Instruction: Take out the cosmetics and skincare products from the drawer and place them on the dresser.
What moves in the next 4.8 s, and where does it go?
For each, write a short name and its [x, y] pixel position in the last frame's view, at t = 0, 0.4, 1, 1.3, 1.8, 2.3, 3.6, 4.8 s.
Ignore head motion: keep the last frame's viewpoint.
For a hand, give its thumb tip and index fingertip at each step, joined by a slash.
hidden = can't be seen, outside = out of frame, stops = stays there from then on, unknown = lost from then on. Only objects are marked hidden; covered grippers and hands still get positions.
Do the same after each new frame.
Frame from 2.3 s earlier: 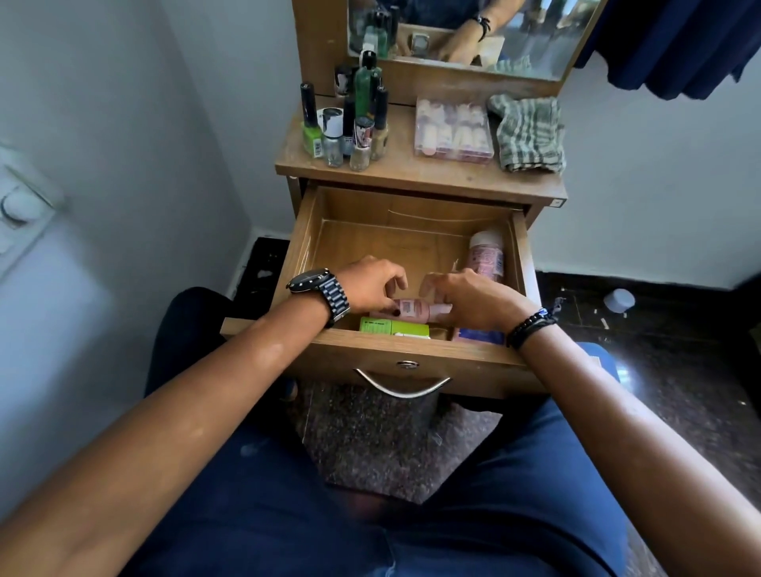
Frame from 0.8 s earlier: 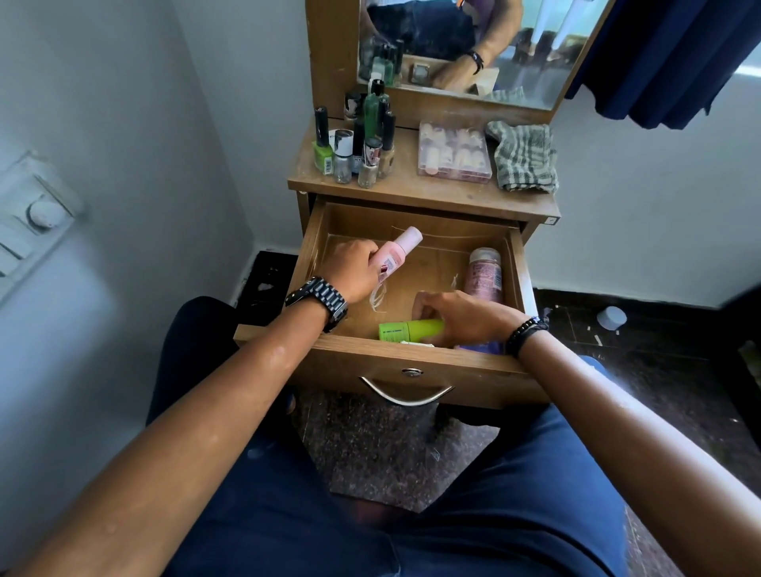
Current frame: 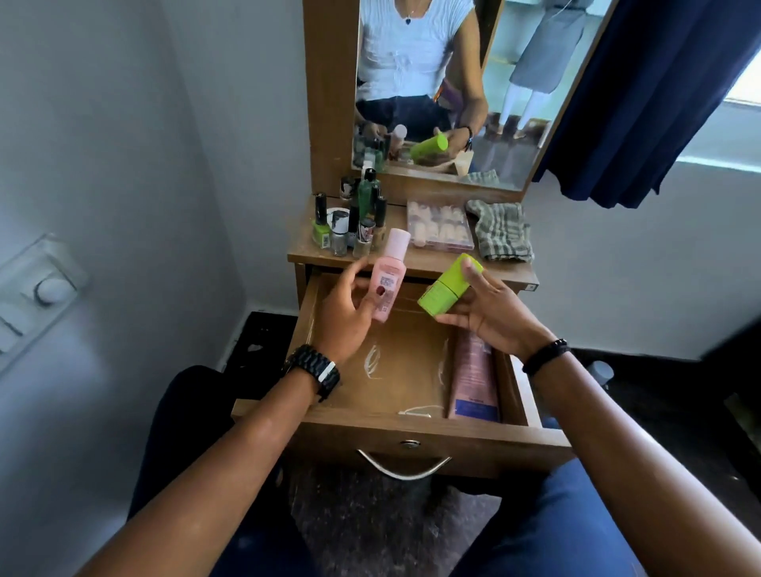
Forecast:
small pink bottle with pale cap: [388, 277] [387, 282] [385, 281] [385, 279] [393, 271] [423, 193] [400, 192] [400, 192]
lime green cylindrical bottle: [449, 284] [443, 203] [402, 189] [400, 187] [393, 174] stops
large pink tube with blue label: [474, 372] [474, 372] [474, 372] [474, 372] [474, 372] [474, 372] [474, 372] [466, 340]
left hand: [390, 280]/[370, 253] [388, 286]/[372, 264] [382, 287]/[371, 265] [382, 284]/[370, 261] [389, 287]/[375, 259] [383, 296]/[377, 262] [399, 308]/[400, 282] [459, 333]/[449, 327]
right hand: [462, 263]/[446, 265] [435, 205]/[435, 200] [391, 192]/[410, 181] [393, 192]/[416, 174] [401, 280]/[398, 266] [418, 200]/[430, 193] [423, 260]/[439, 231] [475, 331]/[480, 313]

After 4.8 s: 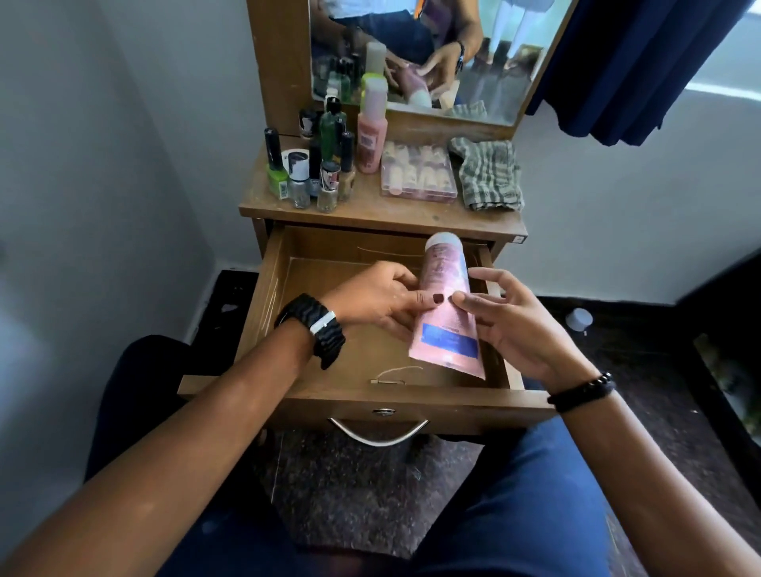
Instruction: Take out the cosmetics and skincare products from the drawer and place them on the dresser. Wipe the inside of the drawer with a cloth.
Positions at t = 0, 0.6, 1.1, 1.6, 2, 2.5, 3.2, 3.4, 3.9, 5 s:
large pink tube with blue label: [446, 305] [438, 178] [420, 166] stops
checkered cloth: [487, 173] [487, 173] [487, 173] [481, 158] [567, 245] [458, 348] [310, 299] [298, 269] [270, 284] [278, 326]
left hand: [439, 297]/[428, 290] [405, 245]/[391, 198] [396, 244]/[387, 196] [390, 248]/[385, 198] [390, 254]/[384, 202] [386, 269]/[393, 254] [297, 290]/[292, 271] [239, 305]/[246, 281] [234, 321]/[256, 301] [235, 333]/[254, 300]
right hand: [456, 294]/[462, 272] [441, 169]/[449, 154] [470, 147]/[458, 152] [484, 189]/[489, 174] [577, 230]/[552, 228] [467, 288]/[442, 296] [339, 288]/[332, 283] [333, 273]/[325, 262] [289, 292]/[277, 290] [277, 328]/[273, 322]

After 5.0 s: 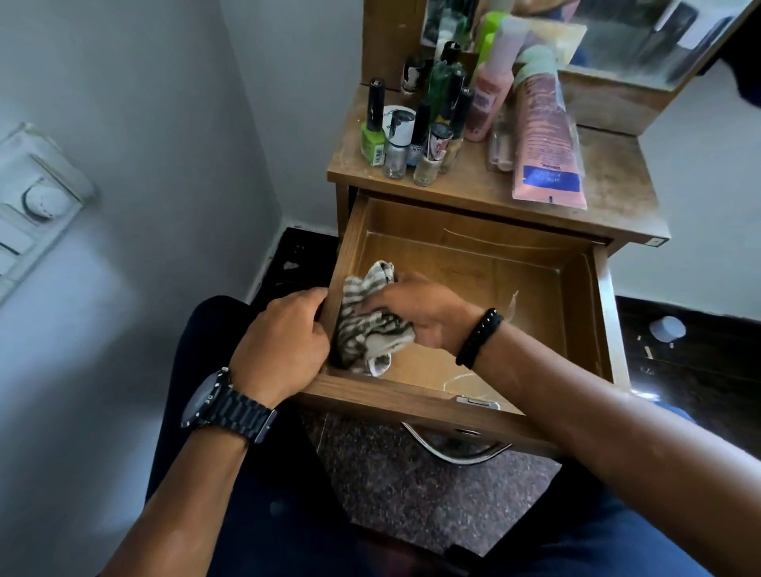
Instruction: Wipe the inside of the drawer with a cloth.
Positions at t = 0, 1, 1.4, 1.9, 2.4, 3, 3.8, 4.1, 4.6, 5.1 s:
checkered cloth: [370, 320] [374, 334] [383, 238] [494, 256] [381, 232] [478, 252] [474, 253] [536, 267] [497, 253] [549, 260]
left hand: [313, 312]/[333, 277] [309, 321]/[330, 280] [310, 323]/[331, 282] [311, 321]/[326, 281] [318, 330]/[337, 293] [323, 322]/[328, 282] [322, 321]/[328, 282] [342, 319]/[365, 263] [438, 350]/[434, 308] [465, 348]/[438, 356]
right hand: [355, 311]/[351, 303] [354, 329]/[351, 316] [378, 214]/[382, 225] [506, 245]/[511, 239] [388, 213]/[375, 212] [495, 227]/[498, 224] [503, 228]/[490, 220] [543, 260]/[556, 249] [494, 248]/[507, 232] [555, 294]/[541, 279]

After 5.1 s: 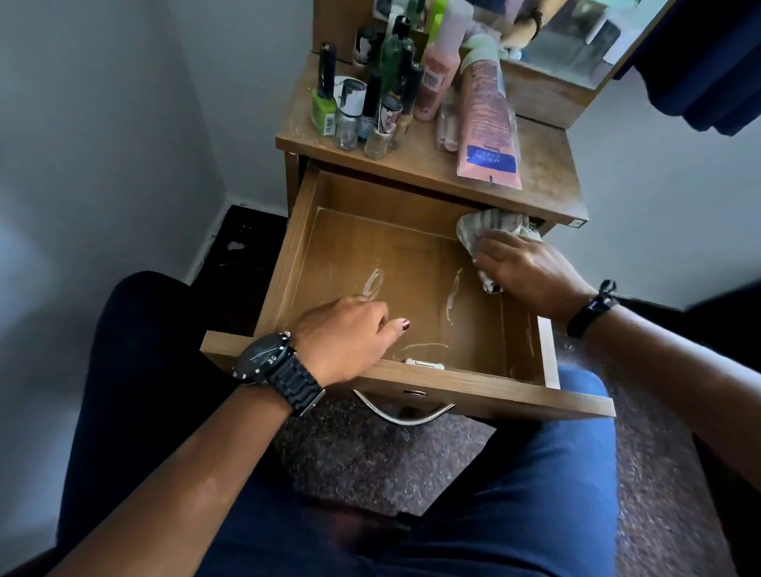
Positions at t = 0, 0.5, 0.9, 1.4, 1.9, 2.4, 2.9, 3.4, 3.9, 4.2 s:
checkered cloth: [489, 238] [500, 257] [514, 262] [521, 310] [510, 269] [510, 268] [534, 369] [516, 317] [502, 282] [494, 316]
left hand: [412, 315]/[386, 325] [405, 330]/[379, 347] [406, 331]/[387, 342] [402, 330]/[384, 342] [403, 331]/[387, 339] [401, 328]/[384, 339] [403, 323]/[392, 310] [399, 325]/[393, 309] [384, 320]/[398, 308] [370, 321]/[403, 285]
right hand: [494, 269]/[482, 255] [521, 280]/[518, 287] [522, 275]/[509, 275] [542, 316]/[530, 320] [511, 266]/[495, 258] [514, 267]/[497, 243] [533, 349]/[526, 354] [513, 317]/[517, 306] [513, 282]/[507, 275] [500, 311]/[499, 305]

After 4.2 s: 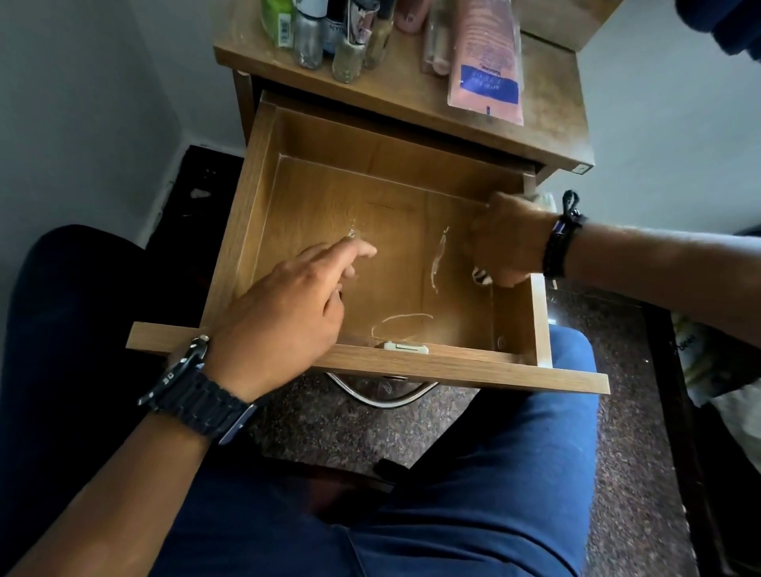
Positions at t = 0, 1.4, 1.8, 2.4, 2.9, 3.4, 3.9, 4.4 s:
checkered cloth: [482, 275] [462, 322] [422, 317] [351, 308] [320, 302] [314, 302] [281, 316] [371, 279]
left hand: [341, 286]/[380, 243] [249, 255]/[281, 193] [250, 256]/[284, 198] [245, 256]/[272, 193] [225, 235]/[254, 187] [216, 234]/[242, 200] [212, 237]/[242, 204] [227, 237]/[257, 198]
right hand: [489, 270]/[487, 263] [431, 338]/[429, 331] unknown

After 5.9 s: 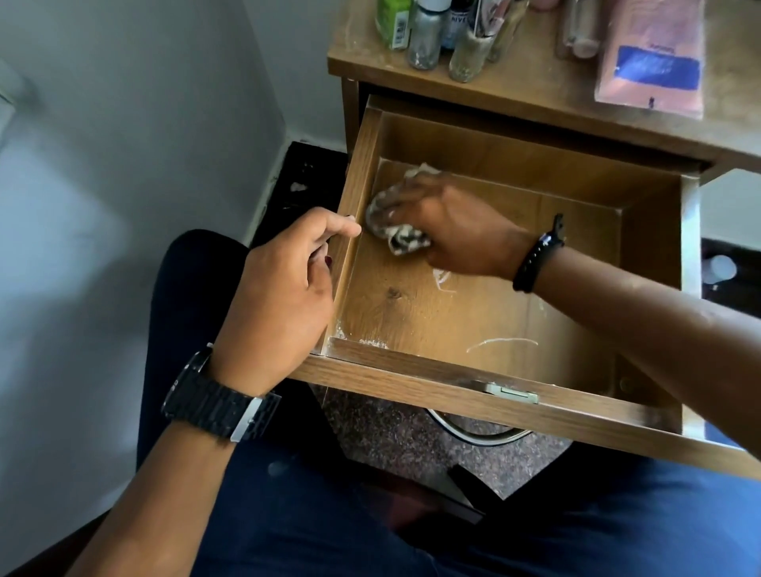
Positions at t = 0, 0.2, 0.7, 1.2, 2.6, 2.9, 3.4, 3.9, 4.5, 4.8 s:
checkered cloth: [401, 219] [377, 321] [407, 220] [434, 192] [465, 193] [454, 286] [484, 198] [474, 328] [504, 322] [518, 281]
left hand: [324, 255]/[361, 225] [322, 260]/[364, 227] [327, 262]/[368, 228] [338, 266]/[372, 228] [346, 270]/[384, 224] [356, 275]/[393, 235] [374, 280]/[402, 242] [385, 280]/[408, 243] stops
right hand: [408, 235]/[376, 210] [385, 321]/[362, 319] [411, 241]/[382, 209] [433, 209]/[421, 174] [467, 202]/[455, 175] [452, 298]/[435, 267] [490, 197]/[474, 180] [479, 339]/[458, 308] [513, 339]/[497, 302] [528, 295]/[521, 266]

